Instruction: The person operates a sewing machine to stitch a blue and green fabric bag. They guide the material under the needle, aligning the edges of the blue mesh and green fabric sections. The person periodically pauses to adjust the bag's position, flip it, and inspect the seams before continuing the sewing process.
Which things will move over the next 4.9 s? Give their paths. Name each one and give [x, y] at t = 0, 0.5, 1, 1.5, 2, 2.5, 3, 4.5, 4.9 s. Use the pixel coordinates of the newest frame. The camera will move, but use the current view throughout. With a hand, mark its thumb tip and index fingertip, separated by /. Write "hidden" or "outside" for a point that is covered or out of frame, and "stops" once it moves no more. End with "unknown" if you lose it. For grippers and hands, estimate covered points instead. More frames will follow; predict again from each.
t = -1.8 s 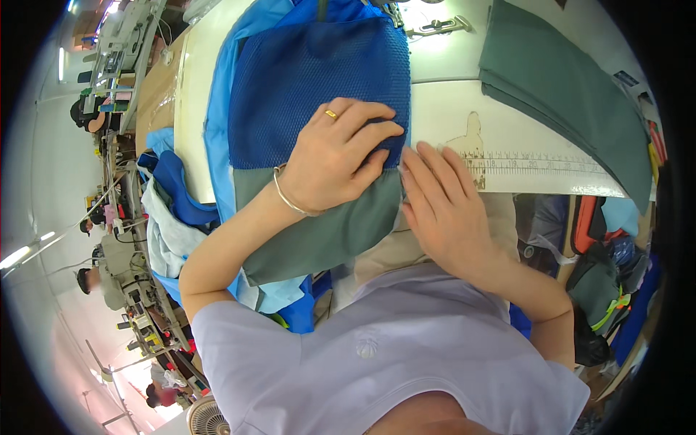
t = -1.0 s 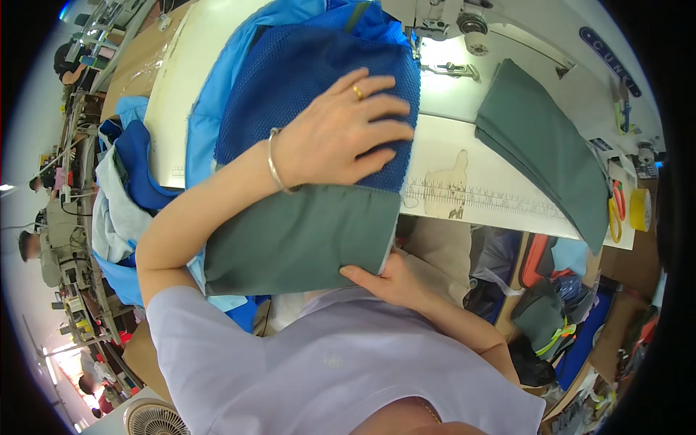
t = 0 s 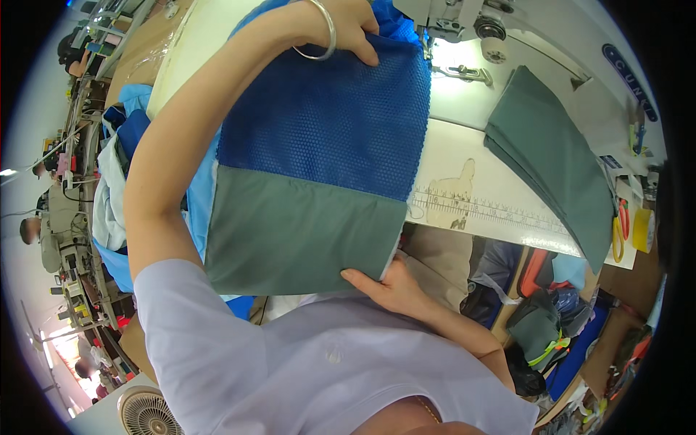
blue mesh and green fabric bag: [315, 152] [312, 157] [314, 156] [312, 153] [313, 150] [319, 124] [319, 130] [323, 97] [318, 93]
left hand: [369, 64]/[359, 47] [422, 114]/[410, 97] [399, 113]/[380, 110] [383, 128]/[411, 111] [378, 123]/[405, 114] [385, 85]/[413, 75] [379, 165]/[409, 143] [387, 73]/[415, 71] [384, 62]/[414, 63]
right hand: [346, 275]/[346, 267] [340, 284]/[345, 279] [335, 285]/[342, 285] [333, 301]/[328, 284] [333, 301]/[329, 286] [346, 269]/[341, 257] [337, 297]/[327, 278] [353, 220]/[337, 229] [358, 192]/[339, 204]

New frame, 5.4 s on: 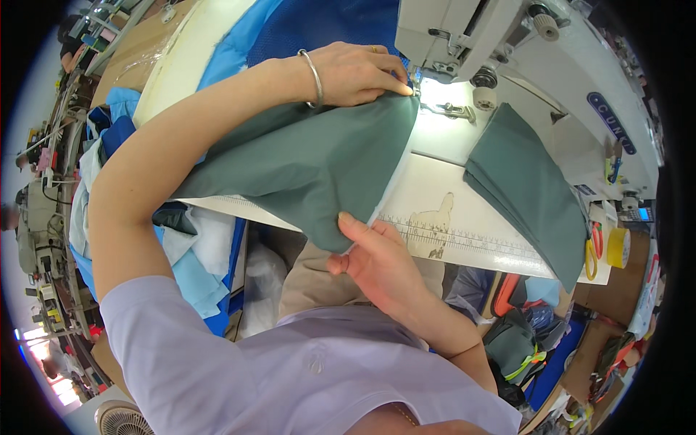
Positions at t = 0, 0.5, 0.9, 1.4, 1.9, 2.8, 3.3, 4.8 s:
blue mesh and green fabric bag: [310, 114] [278, 97] [242, 236] [292, 225] [304, 169] [299, 182] [297, 188] [310, 173]
left hand: [375, 89]/[407, 91] [180, 203]/[199, 163] [100, 201]/[158, 166] [321, 126]/[316, 100] [354, 46]/[348, 19] [349, 152]/[387, 136] [370, 150]/[386, 157] [376, 153]/[363, 155]
right hand: [348, 212]/[328, 223] [351, 189]/[355, 147] [423, 228]/[375, 208] [302, 326]/[302, 295] [294, 322]/[289, 298] [305, 313]/[305, 310] [301, 336]/[295, 320] [401, 186]/[403, 151]

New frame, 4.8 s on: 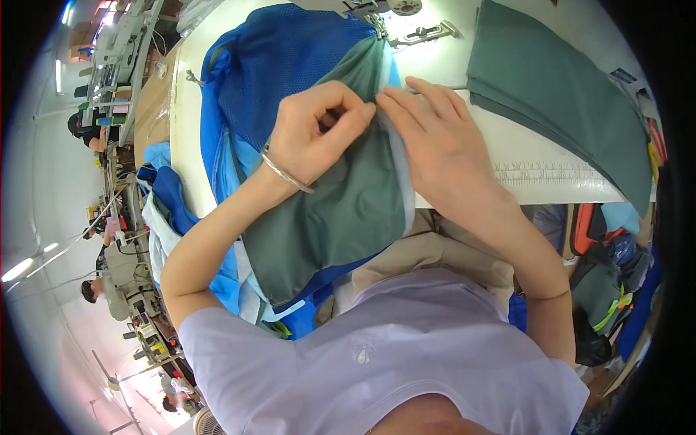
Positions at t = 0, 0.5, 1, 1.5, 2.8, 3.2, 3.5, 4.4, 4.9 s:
blue mesh and green fabric bag: [310, 158] [307, 160] [305, 157] [306, 147] [298, 199] [310, 193] [326, 168] [315, 176] [311, 185]
left hand: [365, 112]/[357, 119] [379, 89]/[372, 88] [367, 112]/[389, 92] [373, 113]/[392, 95] [250, 121]/[238, 100] [242, 76]/[247, 66] [288, 40]/[284, 1] [327, 114]/[344, 60] [368, 151]/[385, 154]
right hand: [410, 135]/[393, 99] [422, 137]/[399, 105] [433, 174]/[403, 142] [437, 168]/[411, 142] [350, 321]/[334, 300] [358, 301]/[353, 294] [361, 293]/[359, 290] [357, 318]/[350, 316] [362, 320]/[377, 318]

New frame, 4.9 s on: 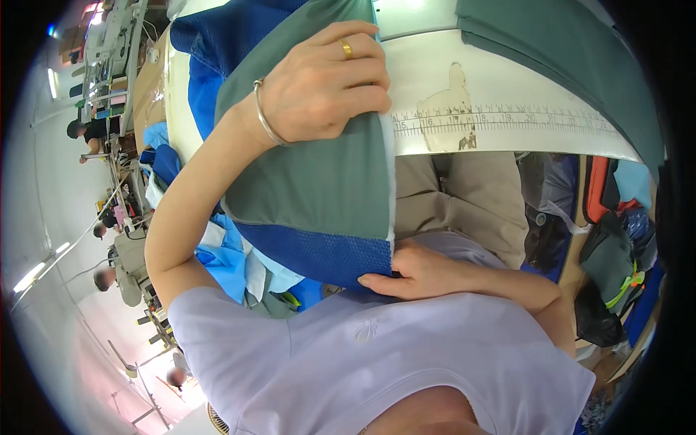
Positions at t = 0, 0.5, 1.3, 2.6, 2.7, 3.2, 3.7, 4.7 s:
blue mesh and green fabric bag: [299, 141] [297, 124] [303, 121] [298, 108] [304, 109] [302, 111] [292, 105] [258, 138]
left hand: [357, 101]/[374, 102] [384, 176]/[388, 168] [377, 113]/[387, 58] [373, 117]/[385, 78] [377, 147]/[394, 106] [381, 151]/[403, 122] [375, 75]/[393, 58] [184, 212]/[186, 164]
right hand: [363, 285]/[381, 283] [362, 273]/[363, 266] [375, 279]/[369, 259] [384, 218]/[377, 187] [391, 235]/[384, 199] [373, 256]/[360, 231] [366, 167]/[361, 178] [342, 233]/[331, 224]

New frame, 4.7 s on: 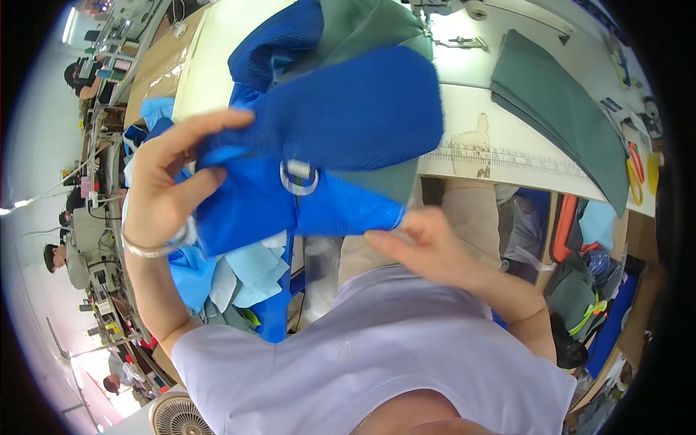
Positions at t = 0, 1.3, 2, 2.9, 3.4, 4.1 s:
blue mesh and green fabric bag: [321, 125] [343, 121] [343, 112] [336, 125] [343, 122] [335, 112]
left hand: [211, 176]/[234, 125] [390, 65]/[427, 61] [403, 60]/[417, 65] [404, 89]/[409, 62] [401, 76]/[404, 55] [398, 83]/[414, 69]
right hand: [372, 233]/[354, 226] [374, 264]/[391, 265] [370, 258]/[384, 261] [354, 262]/[360, 251] [350, 268]/[361, 259] [433, 151]/[431, 129]

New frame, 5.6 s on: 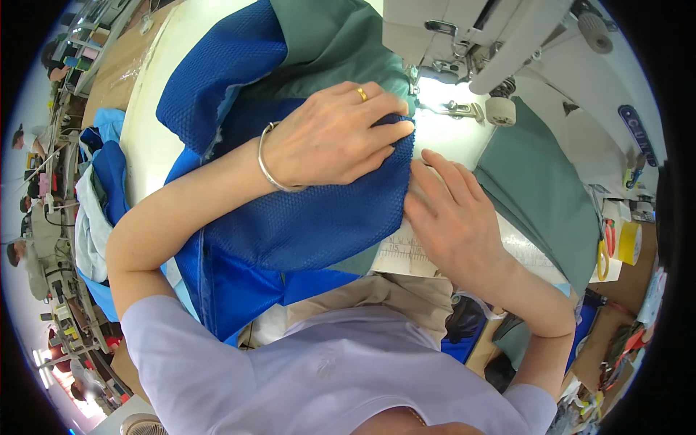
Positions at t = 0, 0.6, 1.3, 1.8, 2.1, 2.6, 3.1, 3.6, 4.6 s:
blue mesh and green fabric bag: [283, 158] [294, 164] [288, 186] [287, 190] [290, 176] [290, 183] [294, 176] [294, 186] [303, 181]
left hand: [382, 149]/[409, 127] [386, 112]/[407, 100] [280, 171]/[327, 141] [332, 194]/[366, 186] [341, 198]/[350, 163] [313, 158]/[354, 121] [352, 234]/[374, 211] [327, 292]/[377, 221] [328, 280]/[358, 235]
right hand: [418, 214]/[416, 190] [431, 183]/[428, 163] [378, 301]/[373, 291] [325, 311]/[318, 293] [358, 304]/[355, 301] [317, 283]/[309, 274] [369, 295]/[368, 281] [367, 297]/[370, 284] [355, 312]/[361, 281]

